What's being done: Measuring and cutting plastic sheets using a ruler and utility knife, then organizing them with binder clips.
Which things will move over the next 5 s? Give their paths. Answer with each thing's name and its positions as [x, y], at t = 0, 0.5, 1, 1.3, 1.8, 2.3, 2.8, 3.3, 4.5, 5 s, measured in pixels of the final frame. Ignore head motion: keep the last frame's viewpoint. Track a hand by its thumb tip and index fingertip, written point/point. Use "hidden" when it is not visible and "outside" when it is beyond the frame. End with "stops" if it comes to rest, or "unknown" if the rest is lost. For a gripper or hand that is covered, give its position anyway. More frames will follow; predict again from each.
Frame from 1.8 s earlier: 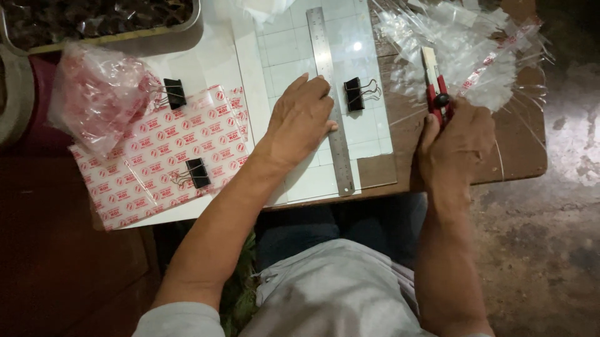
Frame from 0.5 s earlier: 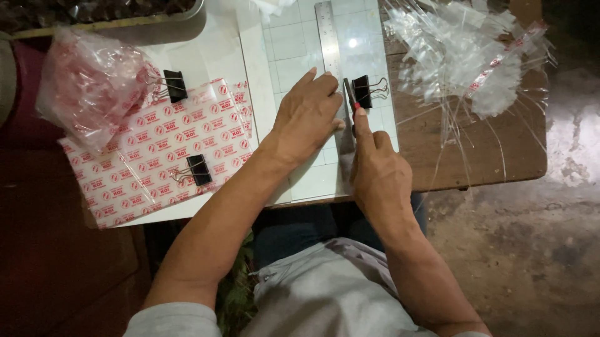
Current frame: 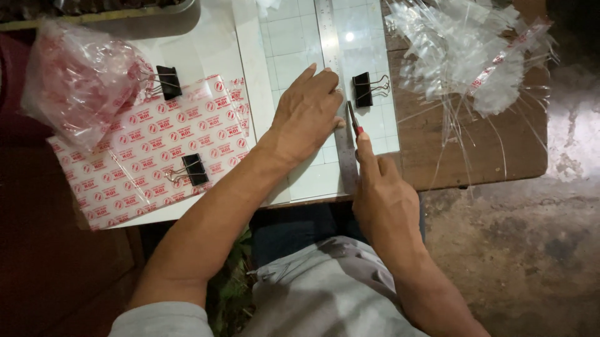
red utility knife: [361, 140] [398, 144] [441, 96] [439, 106] stops
steel ruler: [337, 92] [337, 92] [337, 92] [337, 92] [337, 92] [337, 92] [337, 92] [332, 90] [389, 78] [403, 65]
black binder clip: [363, 90] [363, 90] [363, 90] [363, 90] [475, 42] [497, 39] [475, 67] stops
small stack of cut plastic pieces: hidden hidden hidden hidden hidden hidden hidden [336, 87] [342, 89] [332, 105]
left hand: [342, 123]/[338, 97] [340, 122]/[338, 95] [340, 120]/[330, 109] [340, 119]/[331, 109] [340, 118]/[329, 107] [341, 123]/[332, 106] [345, 120]/[333, 107] [325, 100]/[320, 104] [332, 98]/[333, 70] [326, 102]/[327, 96]
right hand: [368, 177]/[362, 135] [391, 174]/[408, 142] [437, 114]/[454, 101] [385, 84]/[395, 82] [503, 51]/[500, 57] [535, 36]/[533, 47] [447, 73]/[481, 58] [345, 176]/[342, 146] [434, 140]/[431, 137] [437, 127]/[439, 121]

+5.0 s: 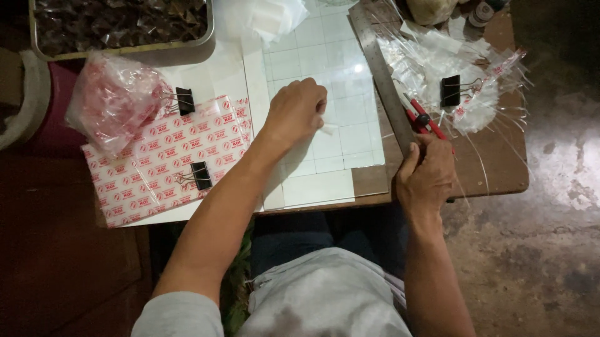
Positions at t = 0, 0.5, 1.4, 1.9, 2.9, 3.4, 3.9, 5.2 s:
black binder clip: [185, 100] [185, 100] [185, 100] [185, 100] [185, 100] [185, 100] [185, 100] [234, 120]
black binder clip: [201, 175] [201, 175] [201, 175] [201, 175] [201, 175] [201, 175] [203, 175] [264, 193]
small stack of cut plastic pieces: [324, 124] [286, 13] hidden hidden hidden hidden hidden hidden
long stack of clear plastic strips: hidden hidden hidden hidden hidden hidden [206, 156] [254, 149]
left hand: [319, 120]/[318, 114] [276, 33]/[279, 11] unknown
right hand: [416, 142]/[419, 137] [414, 147]/[422, 135] [414, 146]/[418, 139] [407, 147]/[409, 139] [251, 150]/[231, 130] [242, 154]/[225, 123] [228, 205]/[206, 171] [260, 202]/[247, 190]

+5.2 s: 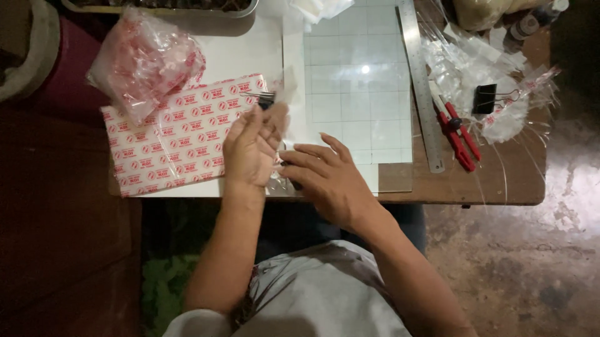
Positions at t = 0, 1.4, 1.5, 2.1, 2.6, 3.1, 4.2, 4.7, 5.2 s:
black binder clip: [485, 98] [485, 98] [485, 98] [493, 94] [424, 72] [388, 64] [372, 66] stops
black binder clip: [266, 100] [339, 62] [337, 63] stops
black binder clip: [292, 178] [346, 152] stops
long stack of clear plastic strips: [289, 131] [354, 121] [355, 122] [354, 122] [355, 123] [356, 122] stops
left hand: [257, 103]/[262, 115] [348, 69]/[333, 69] [347, 68]/[339, 67] [343, 69]/[336, 66] [342, 69]/[334, 67] [341, 72]/[333, 69] [341, 72]/[332, 68] [338, 70]/[332, 66] [321, 64]/[325, 61]
right hand: [291, 185]/[280, 172] [505, 113]/[528, 100] [515, 102]/[538, 96] [523, 85]/[518, 91] [447, 65]/[449, 80] [404, 61]/[404, 52] [392, 61]/[389, 53] stops

